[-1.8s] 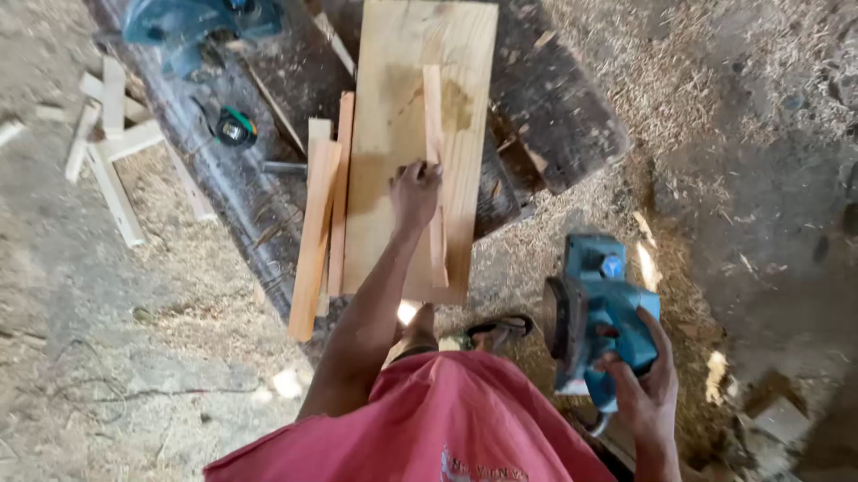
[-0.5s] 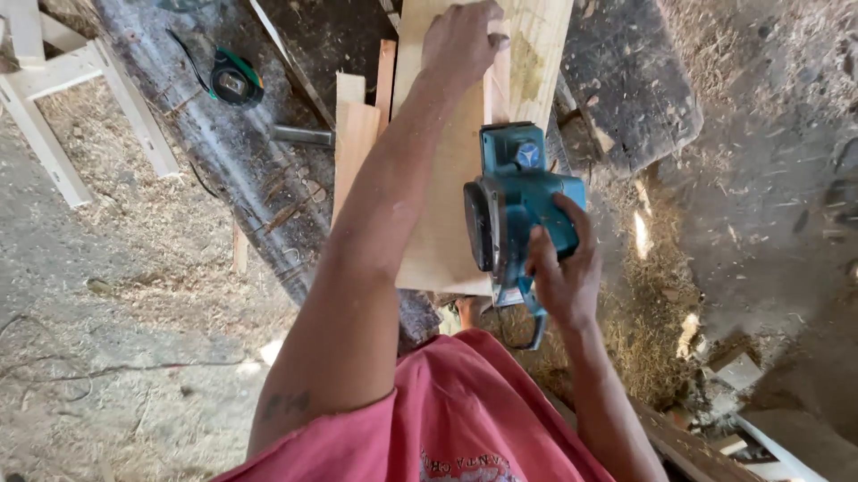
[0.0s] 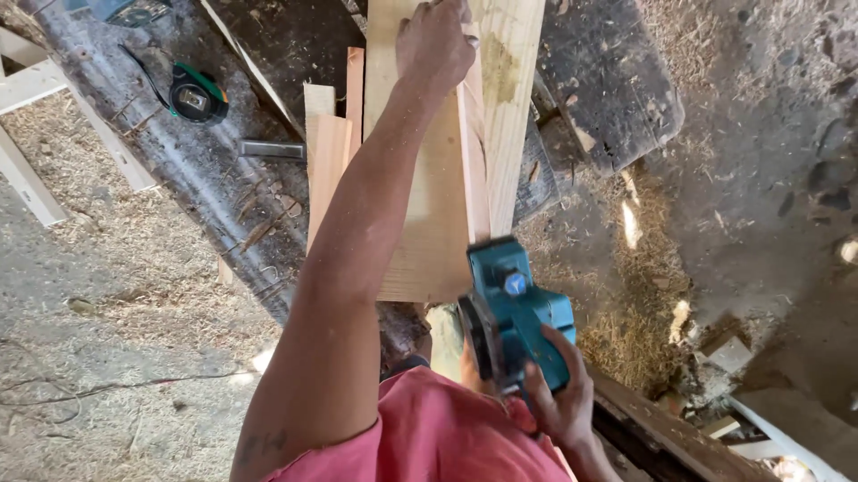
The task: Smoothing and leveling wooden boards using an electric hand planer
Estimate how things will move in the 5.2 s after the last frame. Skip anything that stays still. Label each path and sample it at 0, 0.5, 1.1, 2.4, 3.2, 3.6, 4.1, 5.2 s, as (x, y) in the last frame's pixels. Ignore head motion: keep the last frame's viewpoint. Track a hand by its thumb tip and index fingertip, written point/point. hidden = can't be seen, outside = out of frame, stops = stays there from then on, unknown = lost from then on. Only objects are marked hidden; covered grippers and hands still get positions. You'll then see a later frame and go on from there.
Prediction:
teal electric hand planer: (516, 319) (530, 270) (508, 298) (447, 1) (497, 314) (471, 220) (455, 126) outside
pale pinkish wooden strip: (473, 154) (479, 145) (480, 126) (472, 156) (472, 127) (468, 96) (447, 9) (461, 145)
left hand: (469, 40)/(464, 22) (440, 54)/(443, 34) (468, 24)/outside (475, 250)/(469, 234) (473, 24)/outside (472, 4)/outside (360, 35)/outside (459, 232)/(460, 217)
right hand: (532, 367)/(547, 330) (547, 310)/(564, 256) (517, 346)/(533, 305) outside (503, 356)/(518, 322) (480, 248)/(495, 213) (470, 131)/(482, 92) outside

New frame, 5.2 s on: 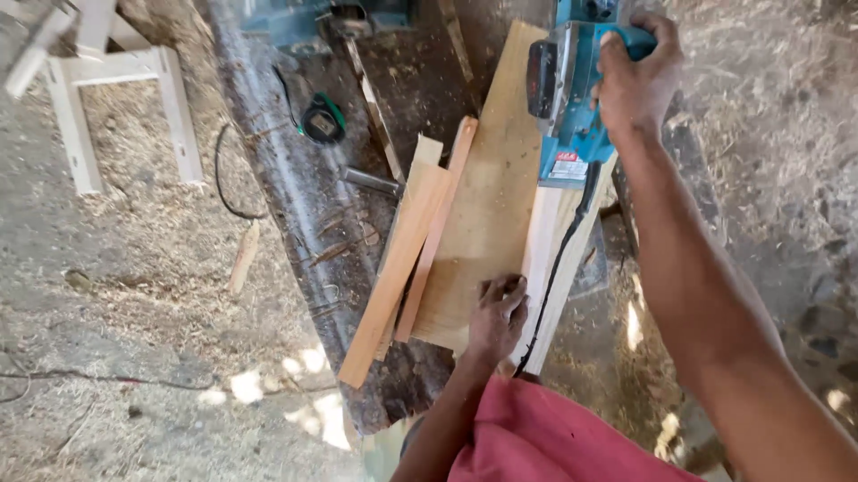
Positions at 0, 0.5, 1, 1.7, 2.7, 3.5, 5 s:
teal electric hand planer: (579, 87) (741, 252) (697, 406) (653, 407) (559, 313) (540, 214) (737, 359)
pale pinkish wooden strip: (543, 221) (553, 187) (551, 235) (529, 235) (537, 206) (519, 119) (555, 210)
left hand: (522, 296)/(526, 283) (552, 282)/(518, 246) (562, 304)/(534, 272) (528, 298)/(507, 292) (540, 138)/(530, 94) (542, 323)/(521, 290) (546, 272)/(531, 265)
right hand: (613, 32)/(628, 19) (828, 226)/(846, 194) (739, 392)/(745, 364) (659, 418)/(679, 387) (558, 338)/(573, 306) (547, 208)/(561, 177) (780, 339)/(789, 314)

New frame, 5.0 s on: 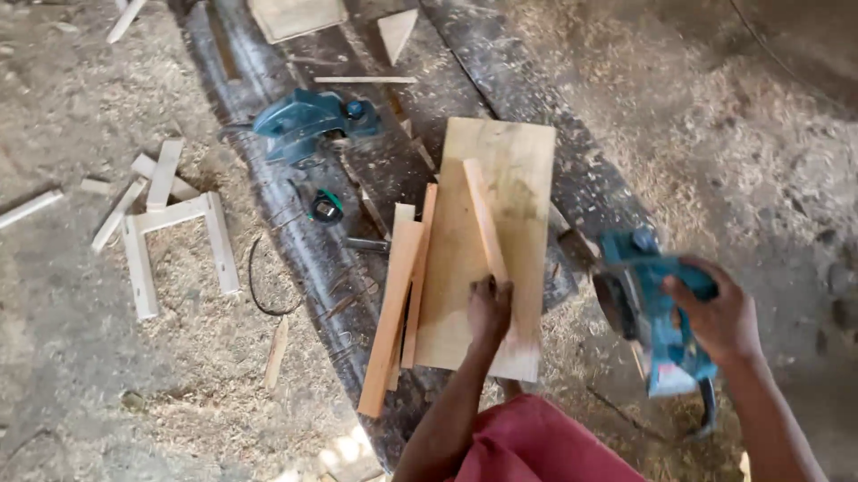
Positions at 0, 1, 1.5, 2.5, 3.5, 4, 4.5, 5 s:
teal electric hand planer: (653, 311) (569, 361) (532, 268) (508, 247) (478, 192) (464, 126) (655, 309) (687, 380)
pale pinkish wooden strip: (487, 230) (507, 248) (494, 208) (487, 195) (476, 259) (466, 223) (488, 218) (501, 246)
left hand: (508, 288)/(498, 287) (502, 192)/(482, 150) (498, 190)/(475, 153) (491, 153)/(477, 155) (517, 312)/(509, 297) (507, 305)/(502, 296) (520, 267)/(496, 254) (528, 295)/(502, 284)
right hand: (669, 282)/(679, 266) (577, 384)/(586, 356) (541, 272)/(550, 250) (518, 251)/(522, 228) (484, 182)/(490, 160) (471, 93)/(480, 79) (666, 274)/(678, 260) (708, 360)/(724, 349)

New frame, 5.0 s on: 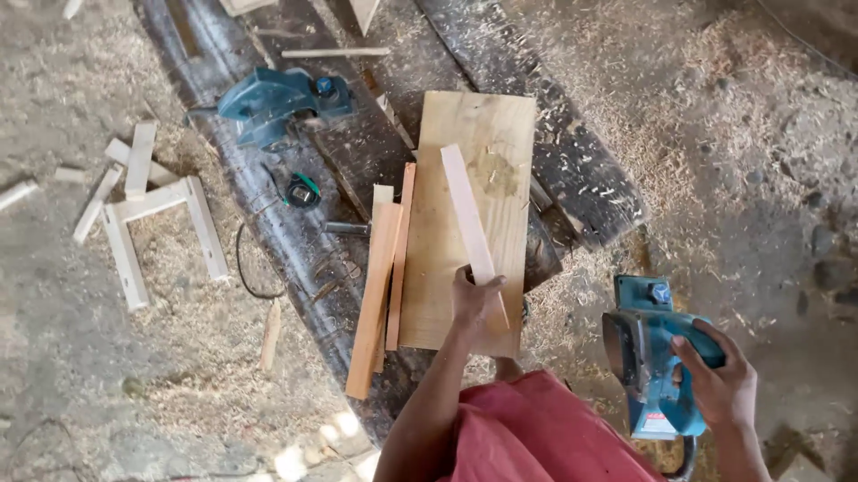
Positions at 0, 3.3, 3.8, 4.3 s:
teal electric hand planer: (657, 359) (629, 437) (628, 434) (590, 432)
pale pinkish wooden strip: (473, 234) hidden hidden (509, 228)
right hand: (677, 340)/(694, 327) (632, 443)/(635, 454) (628, 437)/(631, 447) (545, 445)/(540, 451)

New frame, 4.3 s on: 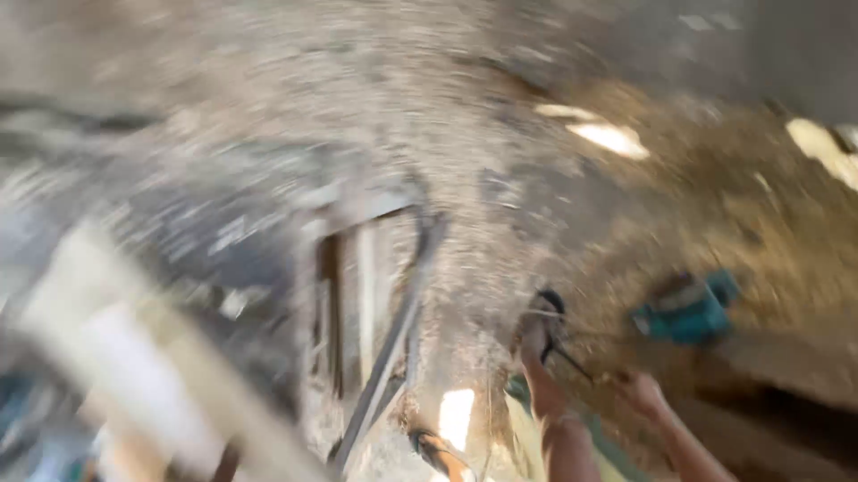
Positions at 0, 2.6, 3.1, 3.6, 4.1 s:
left hand: (265, 411)/(207, 423) outside outside outside outside
right hand: (616, 384)/(618, 387) outside outside outside unknown

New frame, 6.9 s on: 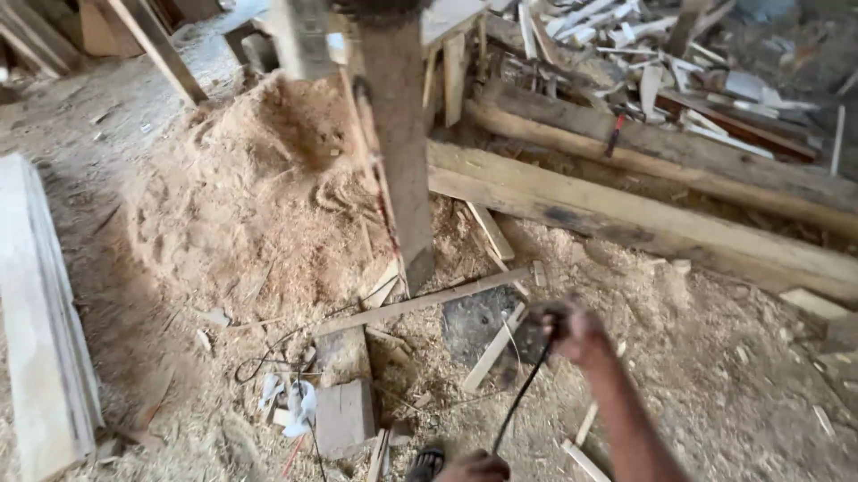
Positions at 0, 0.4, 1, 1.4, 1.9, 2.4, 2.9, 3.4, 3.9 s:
black power cord with plug: (520, 395) (537, 304) (416, 170) (375, 174) (350, 170) (533, 458) stops
right hand: (565, 294)/(550, 298) (680, 193)/(659, 202) outside outside outside (469, 229)/(505, 190) outside outside unknown

